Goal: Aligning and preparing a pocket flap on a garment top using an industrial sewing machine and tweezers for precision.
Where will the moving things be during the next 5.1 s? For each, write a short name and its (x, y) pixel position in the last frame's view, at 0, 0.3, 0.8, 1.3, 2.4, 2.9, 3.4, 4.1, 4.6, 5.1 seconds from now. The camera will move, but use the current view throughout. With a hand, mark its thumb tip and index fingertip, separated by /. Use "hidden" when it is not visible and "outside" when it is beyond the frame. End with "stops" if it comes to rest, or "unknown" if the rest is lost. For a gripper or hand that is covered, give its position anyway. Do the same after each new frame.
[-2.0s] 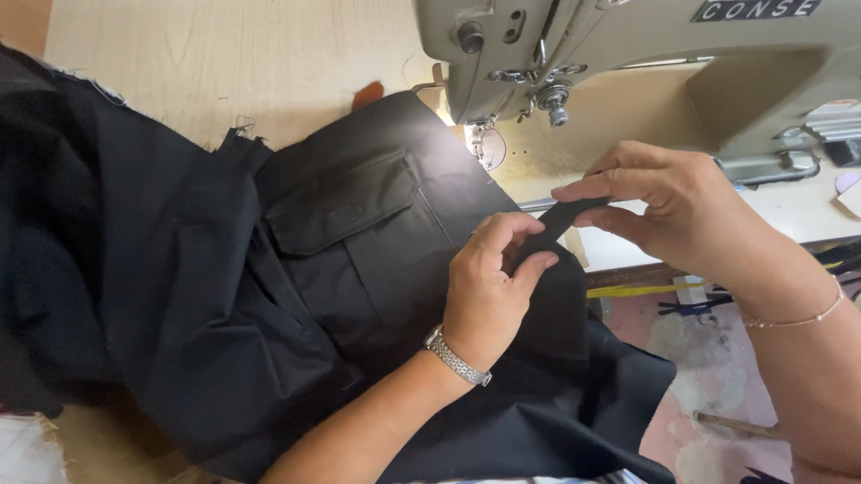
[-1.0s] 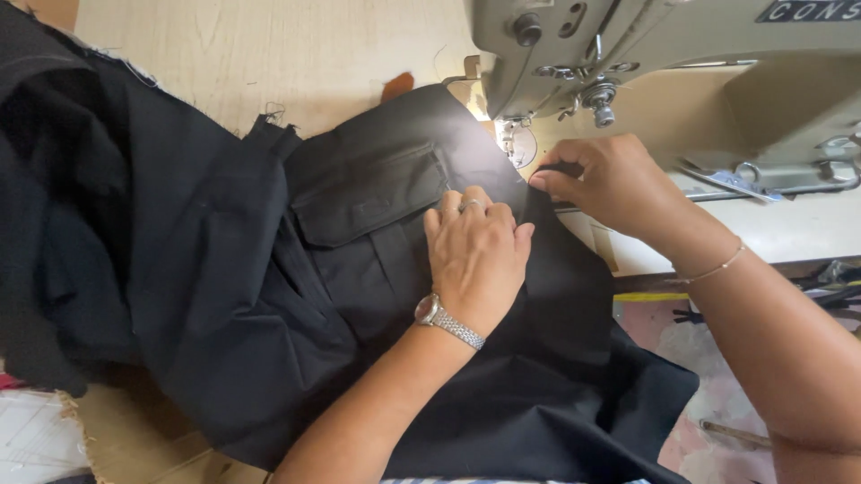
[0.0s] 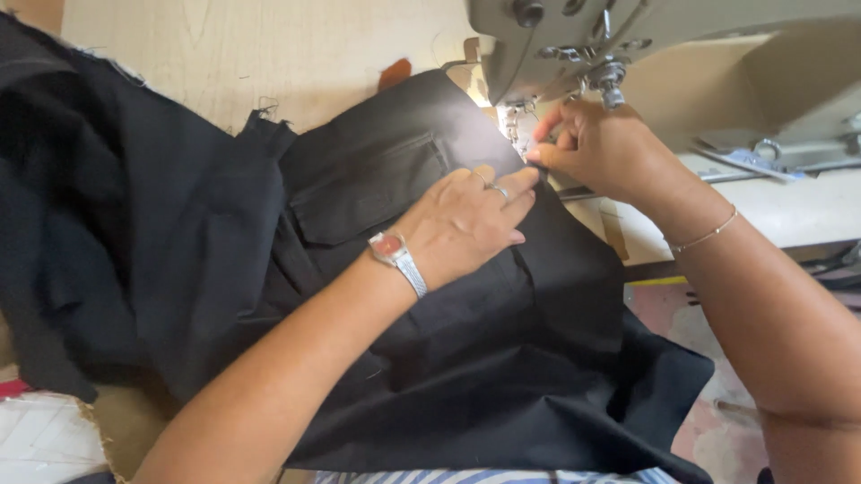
black garment with flap pocket: (357, 280) (352, 263) (373, 252) (380, 244) (360, 253) (356, 275) (363, 272) (366, 281) (368, 295) (371, 296)
left hand: (525, 238)/(520, 204) (521, 240)/(526, 192) (511, 196)/(529, 191) (532, 192)/(531, 190) (494, 194)/(534, 191) (509, 211)/(546, 213) (527, 198)/(530, 207) (518, 228)/(503, 219) (507, 261)/(523, 211) (510, 263)/(530, 211)
right hand: (538, 153)/(549, 142) (600, 197)/(600, 185) (576, 234)/(556, 214) (584, 235)/(562, 217) (573, 264)/(571, 257) (512, 258)/(558, 270) (535, 249)/(558, 267) (550, 308)/(539, 281) (601, 338)/(595, 331) (611, 339)/(615, 326)

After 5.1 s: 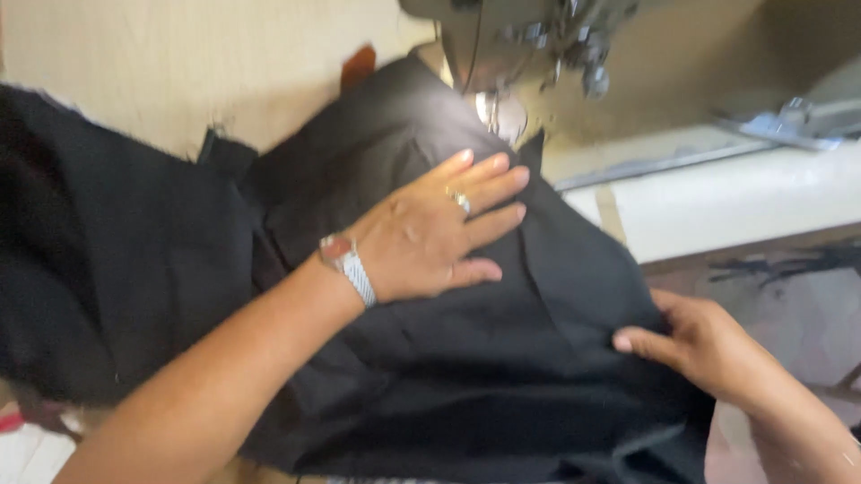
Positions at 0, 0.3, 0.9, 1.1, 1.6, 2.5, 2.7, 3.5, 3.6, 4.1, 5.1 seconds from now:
black garment with flap pocket: (357, 309) (340, 280) (345, 277) (343, 278) (338, 278) (345, 289) stops
left hand: (500, 270)/(519, 211) (502, 266)/(519, 208) (552, 260)/(508, 216) (546, 260)/(504, 222) (547, 245)/(524, 201) (537, 254)/(525, 194) (537, 257)/(524, 191) (539, 259)/(522, 195) (540, 257)/(518, 199) (537, 241)/(510, 221) (541, 252)/(524, 205)
right hand: (620, 337)/(625, 320) (642, 269)/(646, 258) (551, 154)/(541, 143) (575, 158)/(566, 142) (547, 160)/(524, 155) (595, 120)/(613, 110) (586, 99)/(594, 104) (542, 141)/(552, 142) (539, 151)/(540, 144) (554, 176)/(509, 174) (559, 162)/(587, 152)

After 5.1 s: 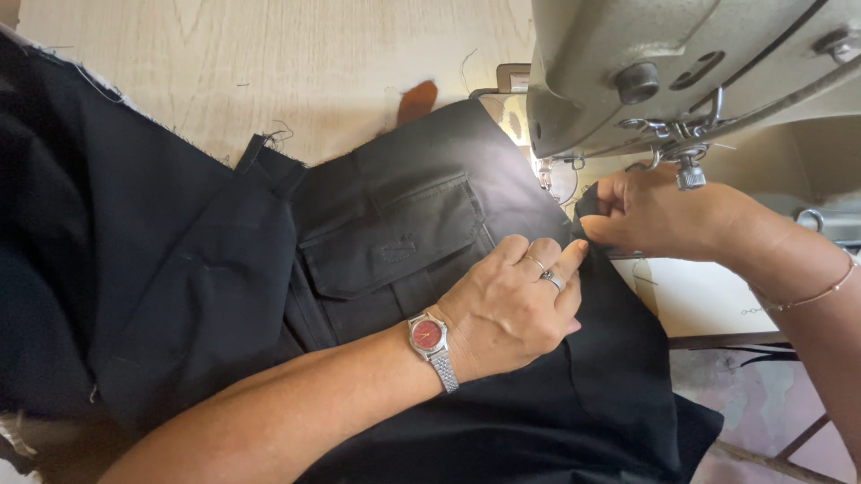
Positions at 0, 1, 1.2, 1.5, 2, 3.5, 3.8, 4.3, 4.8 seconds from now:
left hand: (579, 317)/(573, 270) (574, 323)/(575, 263) (575, 324)/(573, 264) (574, 324)/(570, 261) (578, 322)/(557, 260) (580, 319)/(576, 262) (579, 320)/(569, 262) (577, 320)/(571, 262) (572, 321)/(566, 255)
right hand: (596, 228)/(628, 224) (599, 203)/(626, 200) (583, 205)/(604, 215) (585, 219)/(588, 217) (584, 242)/(566, 233) (576, 231)/(625, 243) (574, 224)/(611, 233) (575, 219)/(596, 227) (571, 217)/(597, 222)

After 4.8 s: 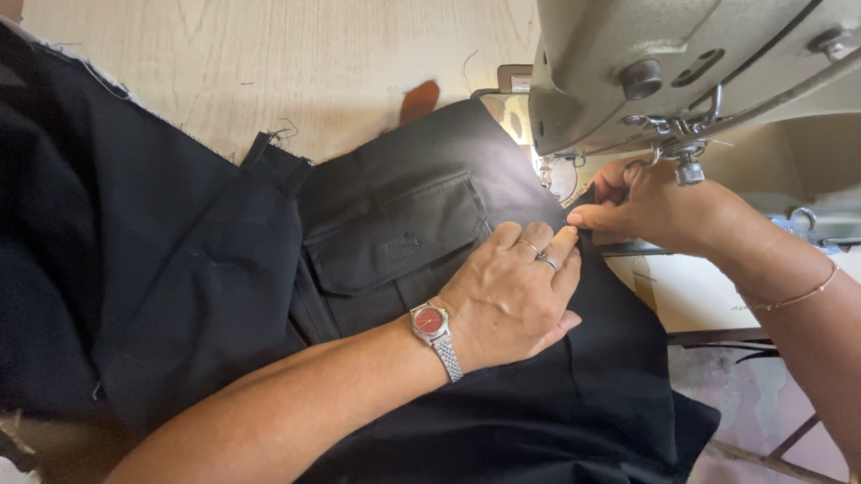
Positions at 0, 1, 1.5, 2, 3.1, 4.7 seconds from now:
black garment with flap pocket: (369, 316) (385, 336) (394, 329) (392, 326) (382, 346) (415, 315)
left hand: (574, 320)/(569, 254) (526, 233)/(570, 246) (538, 324)/(570, 243) (535, 330)/(569, 242) (522, 339)/(556, 248) (559, 260)/(555, 238)
right hand: (572, 217)/(597, 222) (589, 346)/(590, 327) (581, 293)/(593, 238) (574, 288)/(576, 227) (580, 309)/(594, 243) (613, 414)/(641, 417)

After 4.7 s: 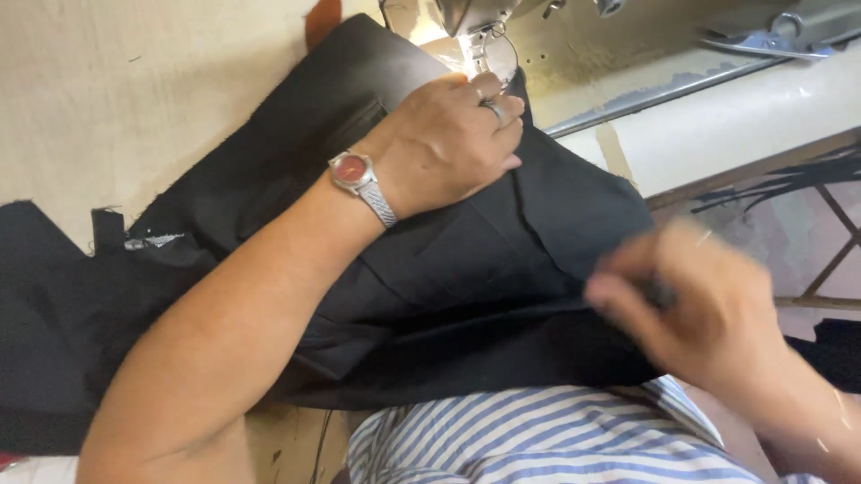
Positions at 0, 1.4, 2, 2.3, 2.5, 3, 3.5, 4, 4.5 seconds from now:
black garment with flap pocket: (383, 255) (390, 275) (371, 285) (372, 293) (370, 291) (372, 291) (373, 292) (372, 293) (378, 303)
metal thread snips: (767, 44) (767, 44) (734, 59) (696, 133) (605, 200) (578, 205) (577, 210) (563, 209) (574, 265)
left hand: (516, 159)/(502, 136) (533, 220)/(525, 198) (508, 201)/(437, 177) (498, 188)/(435, 171) (498, 191)/(437, 173) (498, 190)/(440, 175) (498, 191)/(446, 178) (496, 192)/(451, 181) (511, 209)/(483, 203)
right hand: (600, 297)/(629, 293) (631, 315)/(601, 317) (748, 53)/(728, 27) (691, 140)/(666, 104) (597, 198)/(593, 170) (567, 202)/(564, 186) (568, 203)/(560, 192) (551, 214)/(549, 194) (571, 267)/(565, 257)

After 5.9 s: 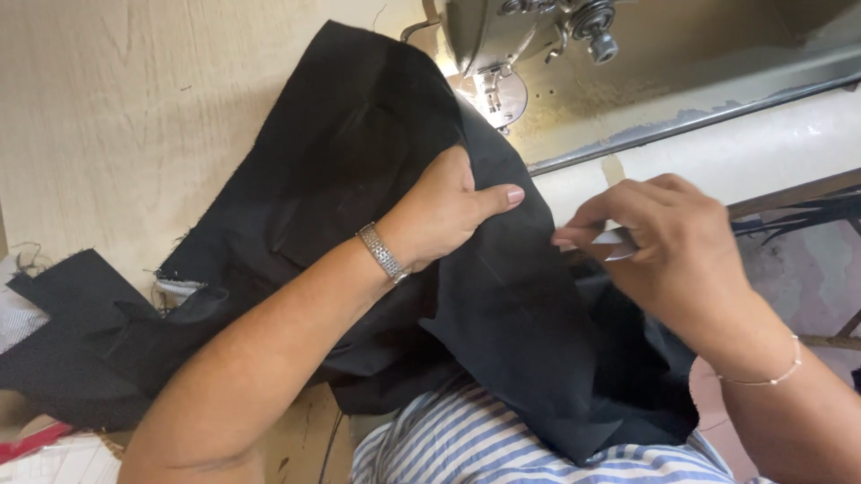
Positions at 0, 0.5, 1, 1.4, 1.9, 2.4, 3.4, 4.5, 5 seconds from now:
black garment with flap pocket: (390, 296) (393, 306) (394, 289) (423, 308) (419, 317) (414, 307) (415, 304) (422, 314) (422, 314)
metal thread snips: (612, 242) (581, 255) (599, 427) (637, 368) (694, 282) (566, 222) (663, 235) (744, 102) (782, 79)
left hand: (516, 190)/(460, 184) (515, 190)/(472, 191) (499, 174)/(443, 168) (483, 162)/(494, 187) (523, 195)/(515, 197) (508, 255)/(517, 217) (507, 253)/(516, 208) (512, 250)/(524, 217) (518, 247)/(525, 218)
right hand: (556, 237)/(579, 234) (583, 257)/(561, 250) (573, 404)/(567, 376) (807, 363)/(806, 354) (689, 263)/(645, 218) (601, 200)/(542, 199) (649, 223)/(640, 210) (758, 116)/(739, 89) (696, 162)/(679, 109)

